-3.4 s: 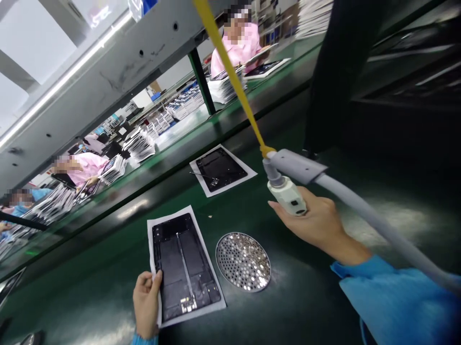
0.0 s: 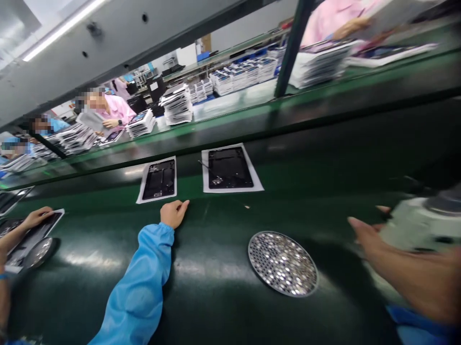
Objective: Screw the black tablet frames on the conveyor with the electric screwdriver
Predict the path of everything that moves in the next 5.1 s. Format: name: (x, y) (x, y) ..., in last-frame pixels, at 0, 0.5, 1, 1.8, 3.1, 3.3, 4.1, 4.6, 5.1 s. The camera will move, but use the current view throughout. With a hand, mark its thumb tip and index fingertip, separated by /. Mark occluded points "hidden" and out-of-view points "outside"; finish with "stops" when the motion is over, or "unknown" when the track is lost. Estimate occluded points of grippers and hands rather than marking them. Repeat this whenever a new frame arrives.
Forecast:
white electric screwdriver: hidden (398, 220) (368, 212) (376, 207) (439, 237) (344, 230) (320, 227) (339, 234) (357, 243)
black tablet frame on white sheet: (230, 168) (230, 168) (225, 164) (217, 195) (208, 231) stops
left hand: (187, 201)/(184, 210) (187, 201)/(183, 205) (207, 188)/(213, 186) (199, 223)/(202, 224) (199, 257)/(194, 254) (201, 257)/(197, 253) (205, 256)/(200, 250) (205, 261)/(203, 256) (214, 259)/(211, 261)

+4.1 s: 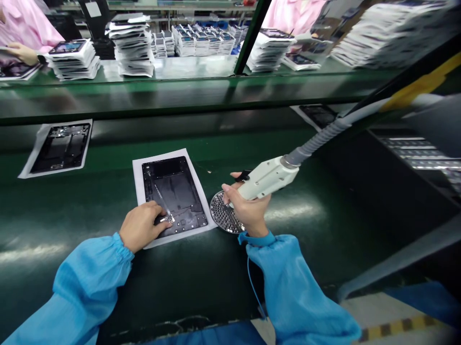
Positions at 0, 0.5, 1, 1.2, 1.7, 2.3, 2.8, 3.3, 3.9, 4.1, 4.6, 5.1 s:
white electric screwdriver: (265, 179) (278, 181) (292, 185) (293, 184) (296, 185) (291, 187) (231, 178) (212, 184) (265, 175) (290, 175) (268, 175) (265, 176)
black tablet frame on white sheet: (174, 196) (174, 196) (174, 196) (174, 196) (174, 196) (174, 196) (174, 183) stops
left hand: (168, 221)/(164, 217) (169, 225)/(166, 221) (178, 221)/(175, 223) (181, 226)/(180, 229) (180, 226)/(175, 228) (180, 234)/(179, 230) (182, 217)/(185, 213) (184, 218)/(188, 214) (183, 218)/(186, 214) (181, 216)/(185, 211) (180, 215)/(183, 206) (180, 215)/(181, 206)
right hand: (224, 184)/(231, 177) (227, 186)/(236, 181) (230, 189)/(240, 188) (230, 189)/(241, 189) (230, 189)/(243, 183) (229, 191)/(242, 181) (189, 189)/(195, 184) (179, 193)/(185, 188) (208, 185)/(218, 177) (231, 181)/(243, 175) (226, 181)/(233, 174) (225, 181)/(232, 176)

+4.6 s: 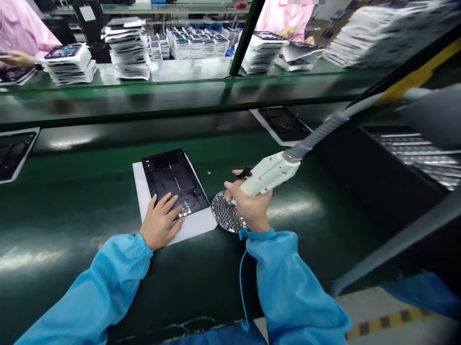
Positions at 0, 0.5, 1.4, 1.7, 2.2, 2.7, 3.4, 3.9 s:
white electric screwdriver: (267, 174) (264, 176) (209, 184) (207, 186) (207, 186) (250, 171) (294, 175) (310, 176)
black tablet frame on white sheet: (174, 184) (174, 184) (174, 184) (174, 184) (174, 184) (174, 184) (172, 197) (174, 198)
left hand: (182, 217)/(183, 208) (181, 217)/(182, 207) (186, 220)/(185, 212) (187, 221)/(185, 212) (187, 220)/(186, 211) (183, 220)/(184, 208) (185, 210)/(184, 211) (147, 216)/(133, 228)
right hand: (226, 182)/(232, 174) (225, 182)/(232, 176) (175, 195)/(180, 185) (174, 197)/(180, 191) (173, 198)/(179, 194) (204, 181)/(211, 184) (263, 178)/(267, 186) (265, 181)/(273, 187)

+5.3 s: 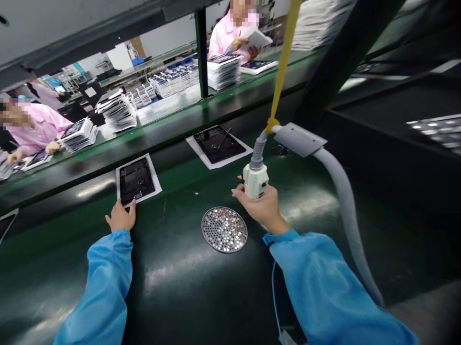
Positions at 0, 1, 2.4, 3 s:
white electric screwdriver: (255, 180) (309, 195) (251, 177) (239, 182)
black tablet frame on white sheet: (137, 179) (104, 196) stops
black tablet frame on white sheet: (218, 145) (218, 145) (218, 145) (196, 153)
left hand: (133, 200)/(119, 198) (135, 204)/(127, 197) (143, 225)/(141, 218) (192, 181)/(192, 178)
right hand: (233, 189)/(239, 188) (283, 206)/(297, 206) (236, 186)/(243, 184) (231, 188)/(230, 183)

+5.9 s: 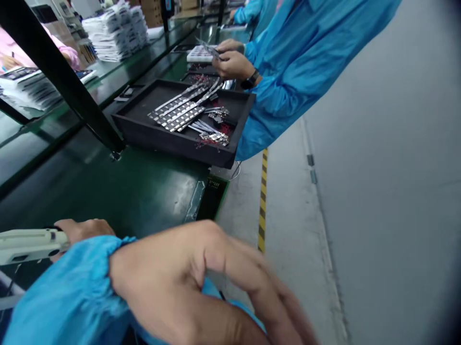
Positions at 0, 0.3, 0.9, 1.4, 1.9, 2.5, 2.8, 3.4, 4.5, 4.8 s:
white electric screwdriver: hidden (47, 238) (84, 215) (34, 262) (35, 264) (32, 271) (27, 278) (23, 283) outside outside

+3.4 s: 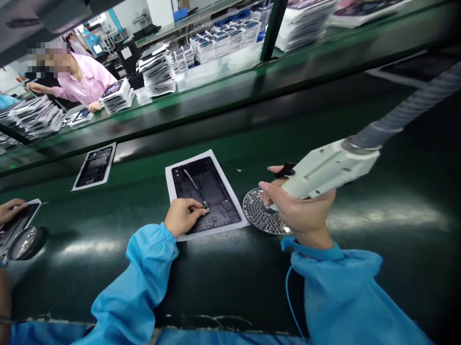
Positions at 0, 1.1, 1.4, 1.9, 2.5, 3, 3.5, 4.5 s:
white electric screwdriver: (328, 170) (330, 175) (270, 174) (244, 187) (297, 169) (310, 159) (300, 160) (237, 184)
left hand: (206, 210)/(203, 211) (214, 228)/(214, 225) (214, 223)/(219, 219) (216, 225)/(221, 220) (215, 224)/(219, 220) (213, 221)/(213, 214) (213, 221)/(213, 214) (215, 224)/(214, 214)
right hand: (259, 180)/(270, 176) (254, 187)/(266, 179) (222, 189)/(228, 180) (208, 199)/(213, 191) (232, 187)/(240, 179) (256, 174)/(265, 164) (251, 174)/(259, 168) (200, 197)/(204, 187)

